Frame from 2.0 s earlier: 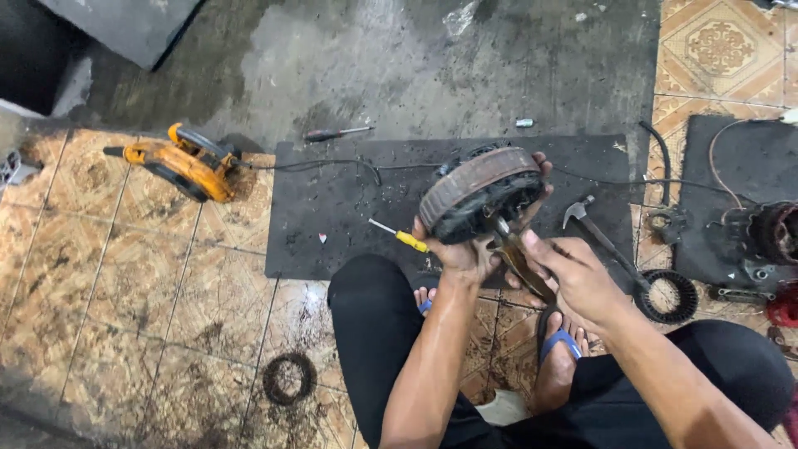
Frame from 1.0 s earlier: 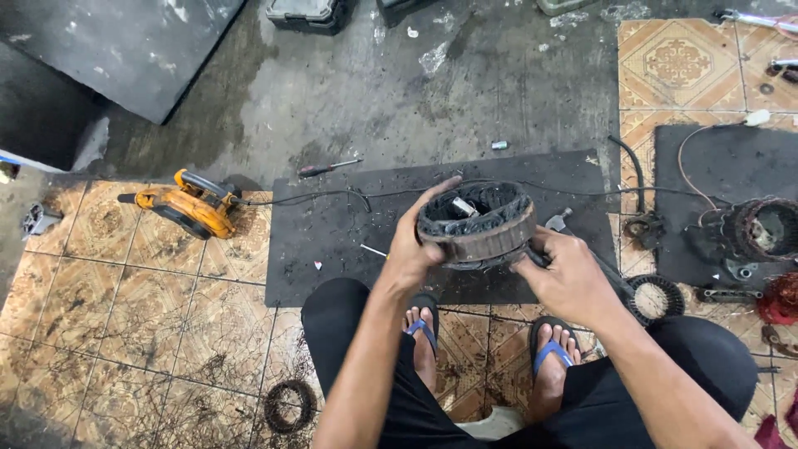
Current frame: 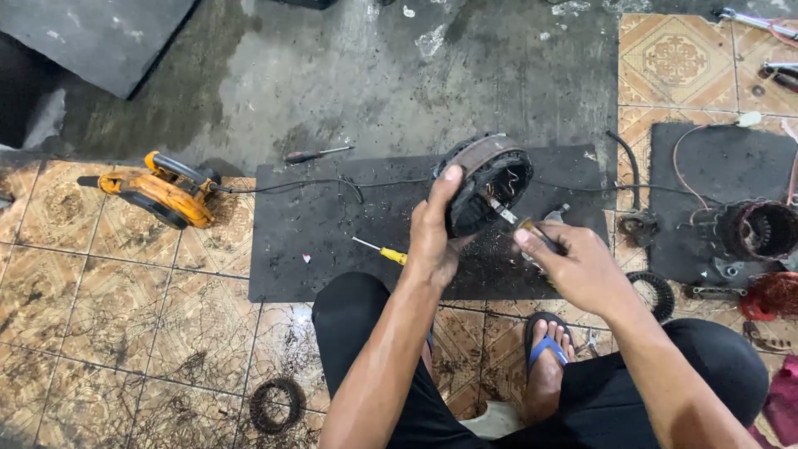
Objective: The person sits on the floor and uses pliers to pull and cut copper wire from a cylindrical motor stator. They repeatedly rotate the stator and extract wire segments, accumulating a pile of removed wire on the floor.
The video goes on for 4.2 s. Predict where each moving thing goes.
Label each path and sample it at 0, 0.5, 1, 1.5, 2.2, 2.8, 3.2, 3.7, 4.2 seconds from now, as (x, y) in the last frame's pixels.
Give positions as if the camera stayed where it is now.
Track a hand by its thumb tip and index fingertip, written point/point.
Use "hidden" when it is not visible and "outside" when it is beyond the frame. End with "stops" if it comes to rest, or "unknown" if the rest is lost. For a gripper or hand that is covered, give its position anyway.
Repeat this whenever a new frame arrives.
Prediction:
dark ring-shaped motor stator: (484, 186) (475, 180) (486, 192) (500, 207) (492, 193) (499, 197) (514, 209) (490, 192) (490, 183)
large pliers with yellow and black handles: (529, 231) (532, 232) (521, 241) (529, 256) (539, 248) (525, 246) (527, 250) (528, 248) (527, 240)
left hand: (457, 171)/(471, 181) (451, 172)/(464, 174) (465, 173)/(471, 186) (499, 197)/(484, 200) (451, 180)/(480, 177) (484, 192)/(484, 195) (494, 204)/(496, 194) (436, 184)/(472, 180) (437, 178)/(474, 172)
right hand: (516, 236)/(525, 264) (522, 259)/(542, 247) (515, 269)/(531, 262) (516, 264)/(529, 283) (539, 233)/(546, 278) (513, 267)/(527, 268) (518, 260)/(530, 280) (535, 243)/(555, 285) (520, 252)/(532, 280)

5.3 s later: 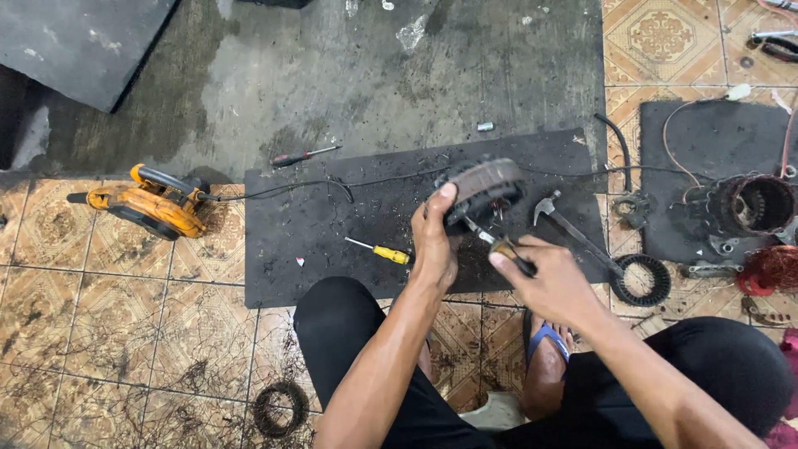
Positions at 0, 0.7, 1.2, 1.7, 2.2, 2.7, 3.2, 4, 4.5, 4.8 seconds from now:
dark ring-shaped motor stator: (480, 191) (483, 186) (484, 198) (489, 203) (495, 199) (501, 182) (462, 179) (477, 193) (484, 194) (486, 197)
large pliers with yellow and black handles: (501, 247) (504, 242) (503, 249) (507, 251) (505, 247) (505, 247) (500, 251) (518, 255) (512, 255) (507, 259)
left hand: (453, 186)/(463, 192) (466, 175)/(463, 189) (459, 195)/(448, 211) (465, 196)/(451, 210) (474, 192)/(457, 205) (482, 178)/(467, 190) (409, 162)/(440, 158) (424, 178)/(462, 179) (435, 188)/(467, 185) (438, 191)/(468, 187)
right hand: (494, 258)/(509, 278) (487, 255)/(511, 249) (482, 269)/(504, 282) (482, 262)/(506, 284) (484, 250)/(496, 271) (483, 241)/(490, 258) (480, 252)/(496, 277) (501, 262)/(517, 282) (496, 268)/(513, 259) (491, 274)/(509, 256)

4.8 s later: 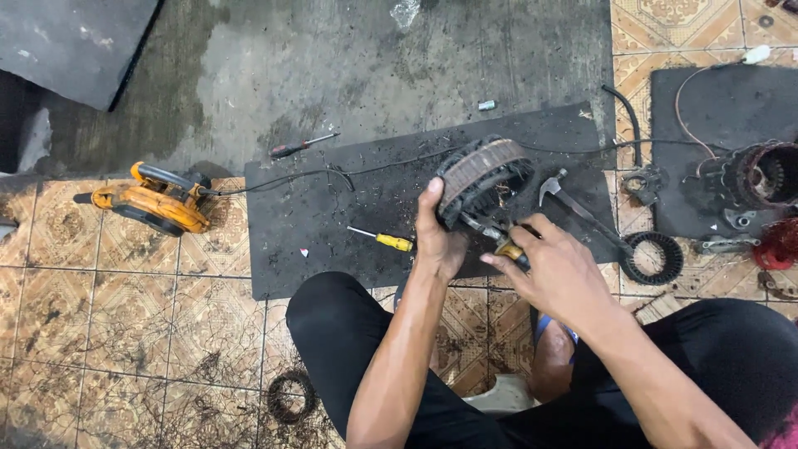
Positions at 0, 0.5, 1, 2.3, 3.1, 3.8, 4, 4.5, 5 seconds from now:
dark ring-shaped motor stator: (484, 182) (489, 195) (488, 194) (511, 197) (515, 214) (459, 185) (464, 187) (475, 189) (481, 189)
large pliers with yellow and black handles: (506, 246) (508, 251) (499, 250) (598, 175) (582, 182) (528, 232) (514, 227) (502, 226) (496, 225)
left hand: (433, 178)/(465, 172) (437, 186)/(470, 183) (426, 177)/(461, 170) (437, 183)/(496, 172) (491, 185)/(501, 188) (430, 187)/(427, 176) (440, 185)/(436, 185) (457, 187)/(438, 184) (463, 186)/(442, 181)
right hand: (490, 263)/(509, 243) (484, 268)/(517, 288) (498, 226)/(503, 257) (542, 205)/(586, 206) (541, 221)/(567, 204) (519, 244)/(529, 236) (498, 248)/(516, 232) (493, 247)/(508, 233) (490, 239)/(507, 235)

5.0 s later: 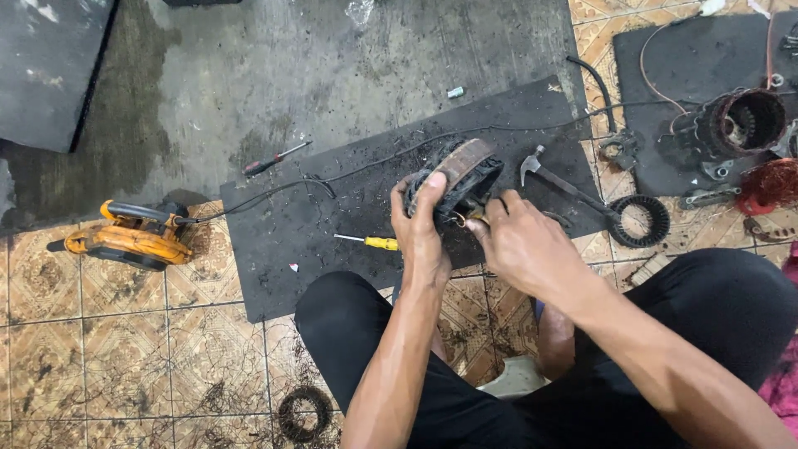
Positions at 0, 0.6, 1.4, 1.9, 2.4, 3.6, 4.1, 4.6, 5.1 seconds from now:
dark ring-shaped motor stator: (456, 181) (458, 184) (464, 173) (436, 162) (430, 162) (447, 195) (445, 196) (452, 188) (461, 198)
large pliers with yellow and black handles: (478, 215) (484, 218) (489, 218) (486, 208) (493, 218) (548, 236) (545, 242) (529, 228) (565, 234)
left hand: (437, 180)/(417, 178) (437, 182)/(416, 186) (449, 168)/(422, 174) (401, 136)/(419, 140) (387, 150)/(411, 151) (421, 210)/(437, 177) (400, 205)/(429, 170) (430, 192)/(438, 159) (433, 193)/(420, 179)
right hand: (473, 230)/(490, 222) (482, 209)/(498, 240) (480, 195)/(491, 221) (482, 205)/(487, 222) (480, 227)/(499, 249) (549, 243)/(579, 265) (554, 242)/(577, 271) (527, 236)/(518, 251) (550, 254)/(568, 242)

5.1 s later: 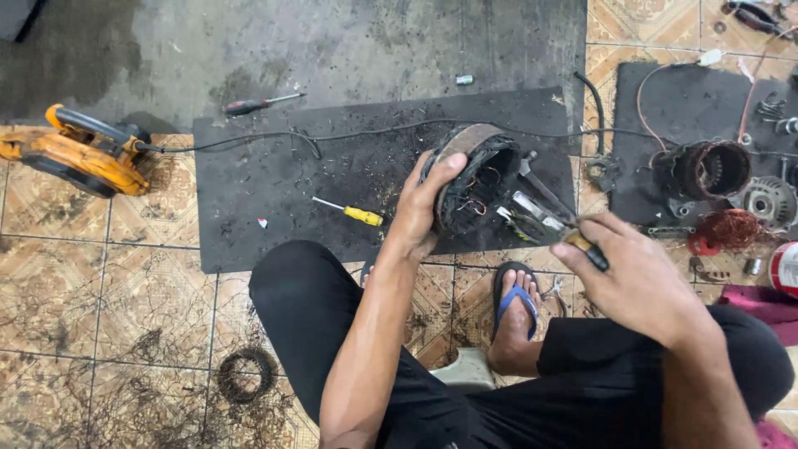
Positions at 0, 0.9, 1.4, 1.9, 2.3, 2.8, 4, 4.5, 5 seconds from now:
dark ring-shaped motor stator: (474, 178) (476, 186) (475, 160) (467, 165) (481, 178) (487, 190) (478, 185) (483, 181) (550, 207)
large pliers with yellow and black handles: (567, 233) (539, 237) (539, 227) (536, 225) (525, 239) (518, 251) (534, 252) (604, 185) (649, 161)
left hand: (456, 164)/(430, 152) (460, 172)/(457, 151) (458, 152)/(455, 138) (436, 145)/(452, 133) (470, 168)/(468, 144) (476, 189)/(463, 162) (444, 209)/(451, 134) (523, 243)/(446, 147) (534, 255)/(598, 189)
right hand: (552, 249)/(565, 242) (533, 247)/(543, 260) (548, 219)/(554, 258) (530, 256)/(545, 239) (520, 250)/(532, 254) (521, 238)/(533, 271) (530, 267)/(542, 275) (607, 219)/(596, 193) (594, 204)/(611, 171)

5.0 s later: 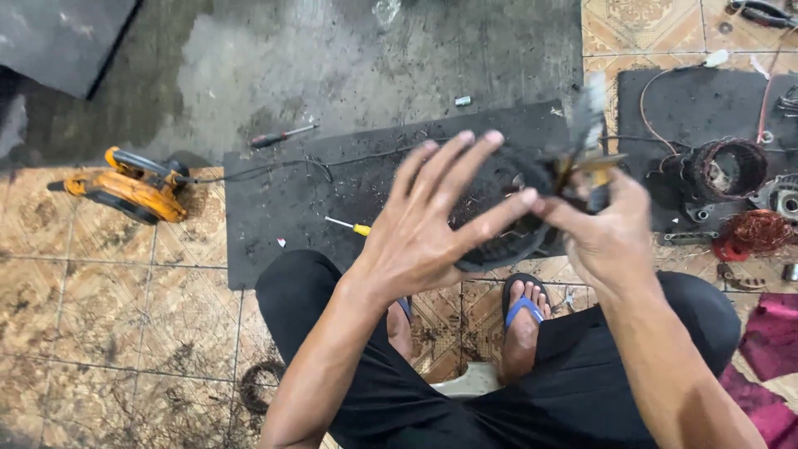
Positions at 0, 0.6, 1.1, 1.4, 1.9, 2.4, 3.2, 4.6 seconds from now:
dark ring-shaped motor stator: (496, 207) (500, 160) (458, 168) (426, 169) (431, 171) (451, 180) (398, 158) (367, 177)
large pliers with yellow and black handles: (583, 160) (606, 151) (525, 166) (555, 205) (500, 251) (486, 241) (658, 198) (528, 178)
crinkled copper wire strand: hidden hidden hidden hidden hidden hidden (556, 142) (564, 112)
left hand: (495, 255)/(514, 184) (438, 152)/(477, 146) (453, 163)/(451, 144) (366, 161)/(449, 122) (370, 180)/(455, 108) (409, 198)/(471, 115) (340, 187)/(406, 83) (324, 230)/(357, 108)
right hand: (536, 202)/(555, 172) (524, 169)/(562, 126) (510, 190)/(511, 194) (575, 215)/(559, 236) (511, 259)/(508, 282) (491, 253)/(494, 260) (705, 195)/(689, 244) (528, 170)/(514, 169)

